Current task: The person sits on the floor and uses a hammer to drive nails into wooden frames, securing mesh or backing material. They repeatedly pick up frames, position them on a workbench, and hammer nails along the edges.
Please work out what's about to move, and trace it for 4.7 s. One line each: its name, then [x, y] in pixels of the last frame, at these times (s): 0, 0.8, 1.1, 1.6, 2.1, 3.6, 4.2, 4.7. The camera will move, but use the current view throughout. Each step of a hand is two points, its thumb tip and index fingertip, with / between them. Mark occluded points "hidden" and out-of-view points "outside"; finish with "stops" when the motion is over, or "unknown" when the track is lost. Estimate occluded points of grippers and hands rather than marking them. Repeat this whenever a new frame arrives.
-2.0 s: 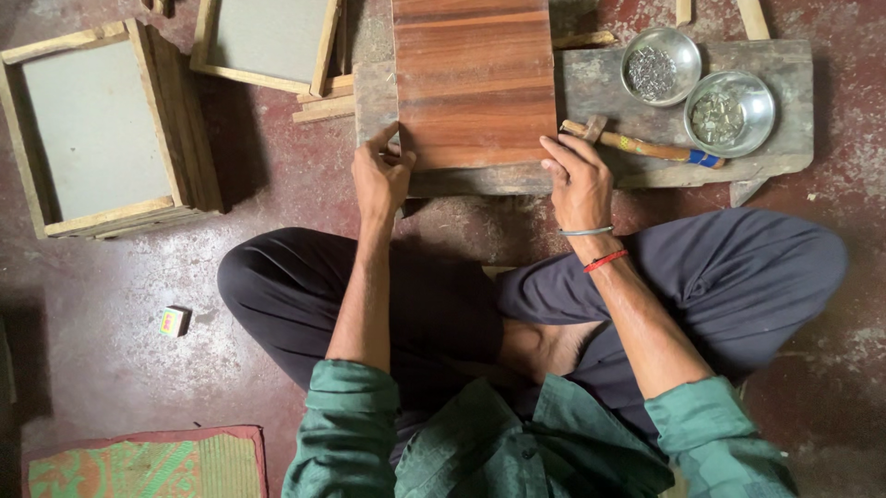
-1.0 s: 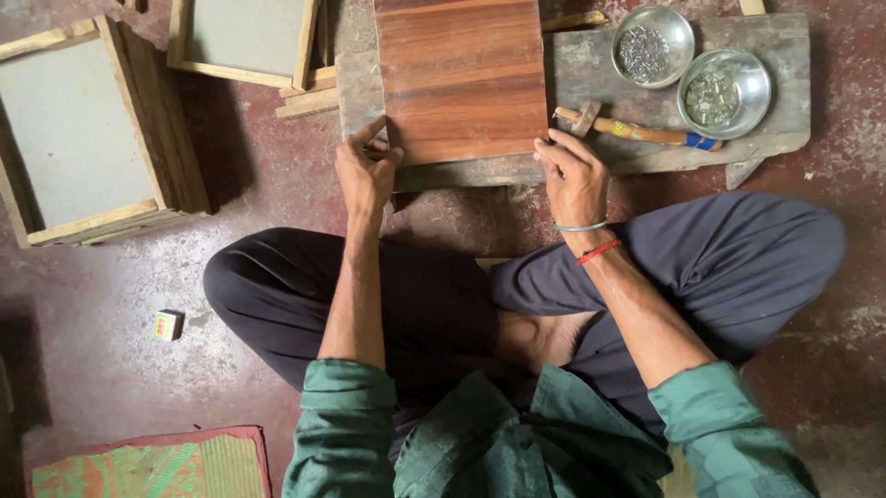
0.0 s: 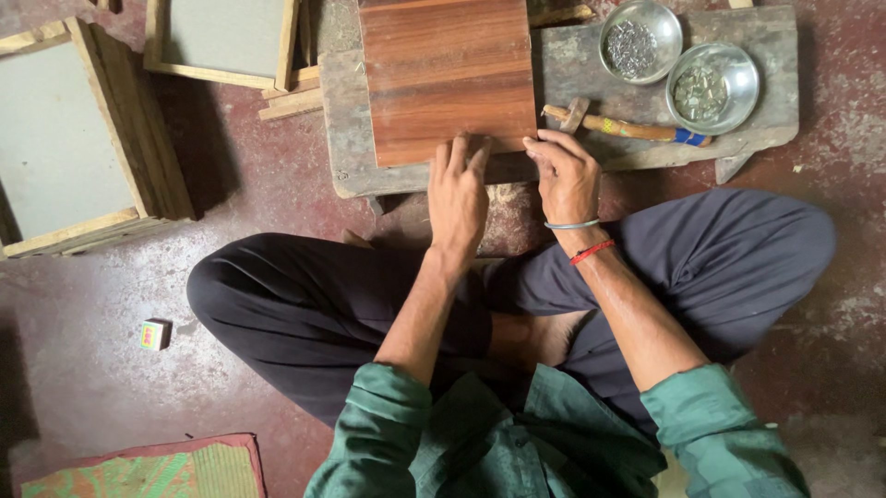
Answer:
left hand: [465, 171]/[484, 133] [470, 173]/[487, 133] [473, 183]/[491, 135] [475, 182]/[498, 133] [484, 180]/[505, 131] [481, 178]/[501, 143] [478, 180]/[500, 155] [481, 180]/[502, 151]
right hand: [536, 152]/[529, 137] [543, 149]/[534, 131] [542, 149]/[534, 131] [542, 148]/[535, 129] [545, 146]/[537, 133] [670, 42]/[668, 38] [653, 54]/[653, 45] [656, 44]/[657, 39]

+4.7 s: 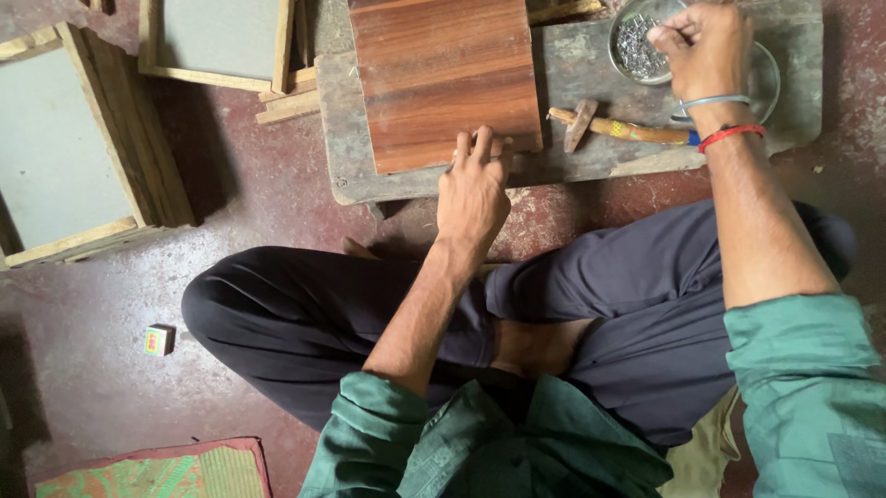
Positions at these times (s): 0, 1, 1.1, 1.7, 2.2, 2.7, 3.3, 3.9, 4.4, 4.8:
wooden-handled hammer with blue tape: [633, 131] [633, 131] [633, 131] [633, 131] [633, 131] [633, 131] [633, 131] [611, 118] [548, 155] [556, 152]
small metal nail: [682, 7] hidden hidden [523, 134] [526, 137] hidden hidden hidden hidden hidden
left hand: [476, 181]/[498, 151] [503, 146]/[509, 137] [503, 145]/[510, 135] [515, 148]/[512, 135] [510, 136]/[516, 131] [507, 138]/[510, 132] [501, 142]/[507, 146] [513, 149]/[510, 148] stops
right hand: [660, 33]/[661, 28] [539, 127]/[527, 105] [537, 125]/[522, 99] [532, 131]/[524, 97] [532, 135]/[524, 110] [530, 133]/[522, 110] [605, 112]/[598, 86] [613, 124]/[611, 105] [551, 163]/[557, 132] [559, 158]/[565, 128]

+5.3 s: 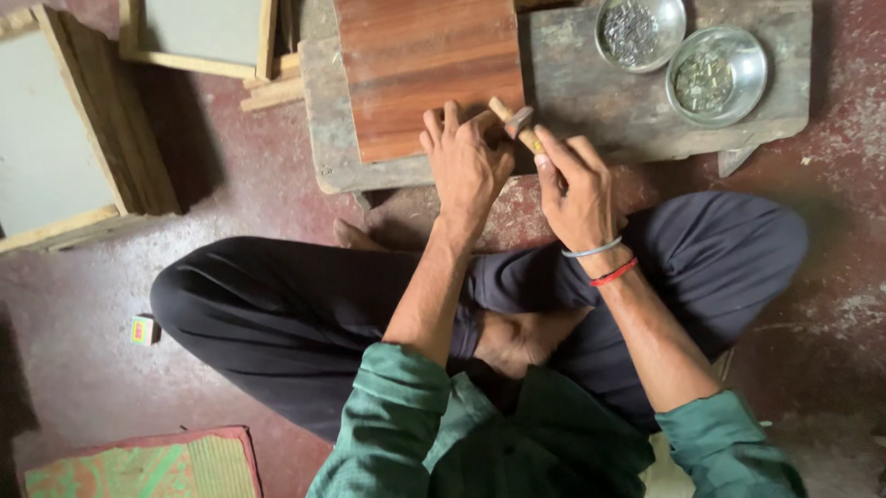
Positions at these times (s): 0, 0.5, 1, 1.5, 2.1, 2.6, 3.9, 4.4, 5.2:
wooden-handled hammer with blue tape: [544, 154] [559, 147] [548, 153] [556, 143] [571, 144] [592, 142] [526, 159] [539, 150] [555, 149]
left hand: [503, 147]/[499, 129] [504, 144]/[497, 137] [507, 147]/[500, 129] [506, 144]/[497, 133] [505, 145]/[497, 140] [482, 131]/[499, 129] [494, 144]/[445, 63] stops
right hand: [548, 152]/[547, 121] [553, 153]/[552, 122] [552, 155]/[550, 123] [553, 153]/[551, 122] [571, 148]/[572, 120] [584, 150]/[593, 128] [531, 164]/[543, 132] [541, 161]/[555, 131] [549, 162]/[558, 130]

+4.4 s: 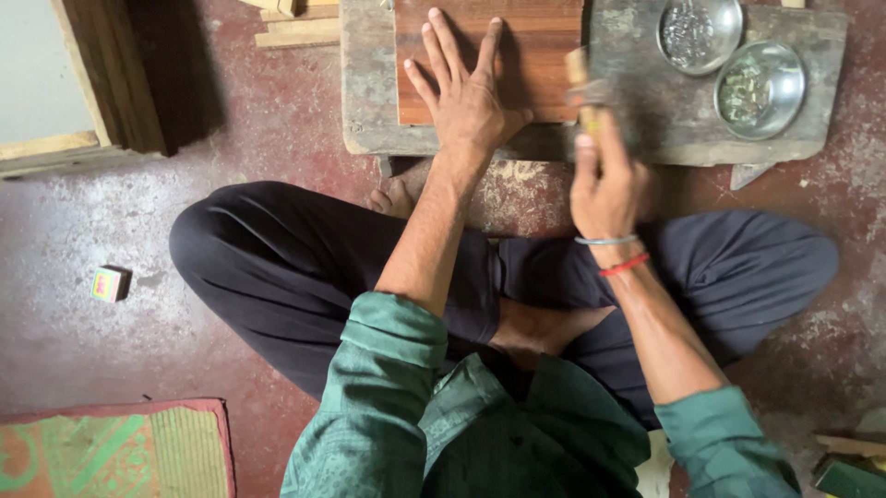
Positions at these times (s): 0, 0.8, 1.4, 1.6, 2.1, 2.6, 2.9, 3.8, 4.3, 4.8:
wooden-handled hammer with blue tape: [591, 127] [608, 129] [584, 135] [603, 128] [648, 111] stops
left hand: [526, 116]/[494, 16] [526, 113]/[497, 13] [526, 112]/[495, 12] [527, 115]/[495, 17] [534, 111]/[496, 14] [530, 116]/[495, 21] [441, 88]/[409, 33] [400, 126]/[388, 86] [405, 124]/[393, 91] [409, 119]/[397, 97]
right hand: [587, 140]/[604, 111] [597, 142]/[611, 109] [584, 137]/[598, 104] [589, 138]/[606, 107] [637, 111]/[658, 79] [699, 32]/[708, 15] [707, 23]/[706, 19] outside [728, 1]/outside [512, 78]/[511, 78]

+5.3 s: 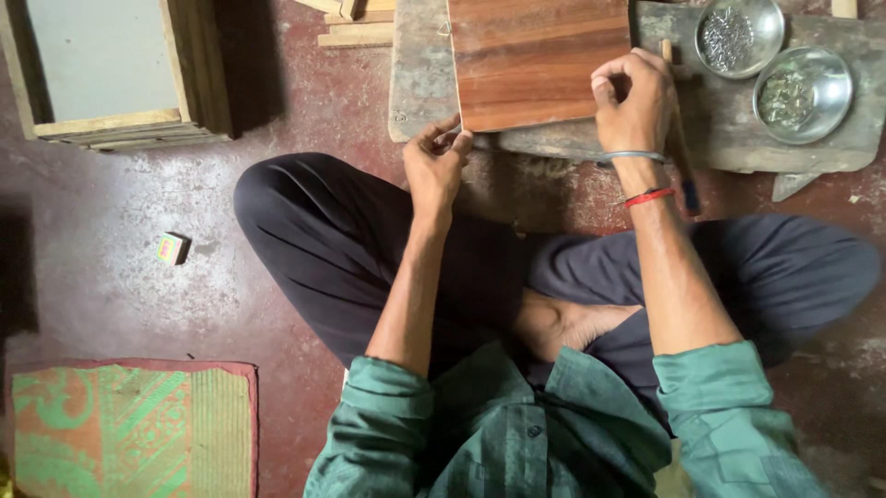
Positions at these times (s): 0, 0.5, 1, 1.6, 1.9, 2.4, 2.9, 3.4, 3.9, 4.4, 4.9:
left hand: [466, 134]/[459, 114] [464, 134]/[457, 121] [462, 134]/[456, 122] [463, 133]/[460, 122] [466, 134]/[460, 124] [470, 131]/[458, 118] [472, 125]/[469, 118] [477, 129]/[468, 121] [478, 131]/[470, 122] [484, 120]/[483, 111] [491, 126]/[486, 115]
right hand: [599, 81]/[603, 79] [601, 87]/[605, 86] [597, 90]/[603, 89] [596, 101]/[598, 91] [595, 97]/[598, 89] [502, 111]/[489, 108] [494, 112]/[479, 94] [483, 111]/[463, 88] [483, 113]/[473, 81] [507, 118]/[502, 74] [504, 119]/[505, 79]

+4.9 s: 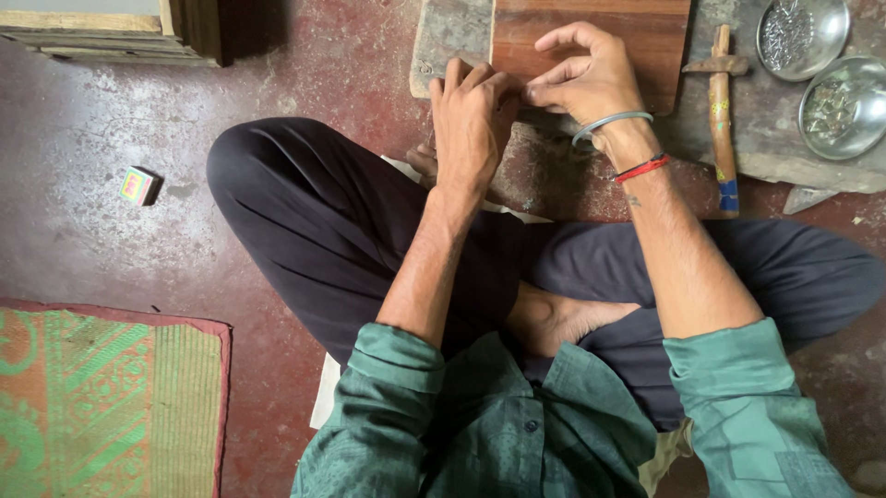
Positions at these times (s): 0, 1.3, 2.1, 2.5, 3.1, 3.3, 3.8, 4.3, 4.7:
wooden-handled hammer with blue tape: [721, 120] [713, 115] [561, 126] [572, 118] [569, 129] [568, 114] [572, 125] [576, 131] [556, 129]
left hand: [518, 100]/[515, 87] [521, 106]/[509, 94] [520, 114]/[510, 96] [519, 113]/[508, 100] [521, 112]/[510, 99] [521, 111]/[511, 97] [522, 114]/[510, 100] [499, 99]/[478, 60] [499, 101]/[410, 34]
right hand: [531, 94]/[540, 46] [701, 120]/[730, 86] [550, 123]/[559, 94] [557, 121]/[564, 93] [555, 121]/[557, 95] [558, 122]/[559, 100] [557, 123]/[561, 95] [566, 141]/[578, 99] [545, 132]/[552, 89]

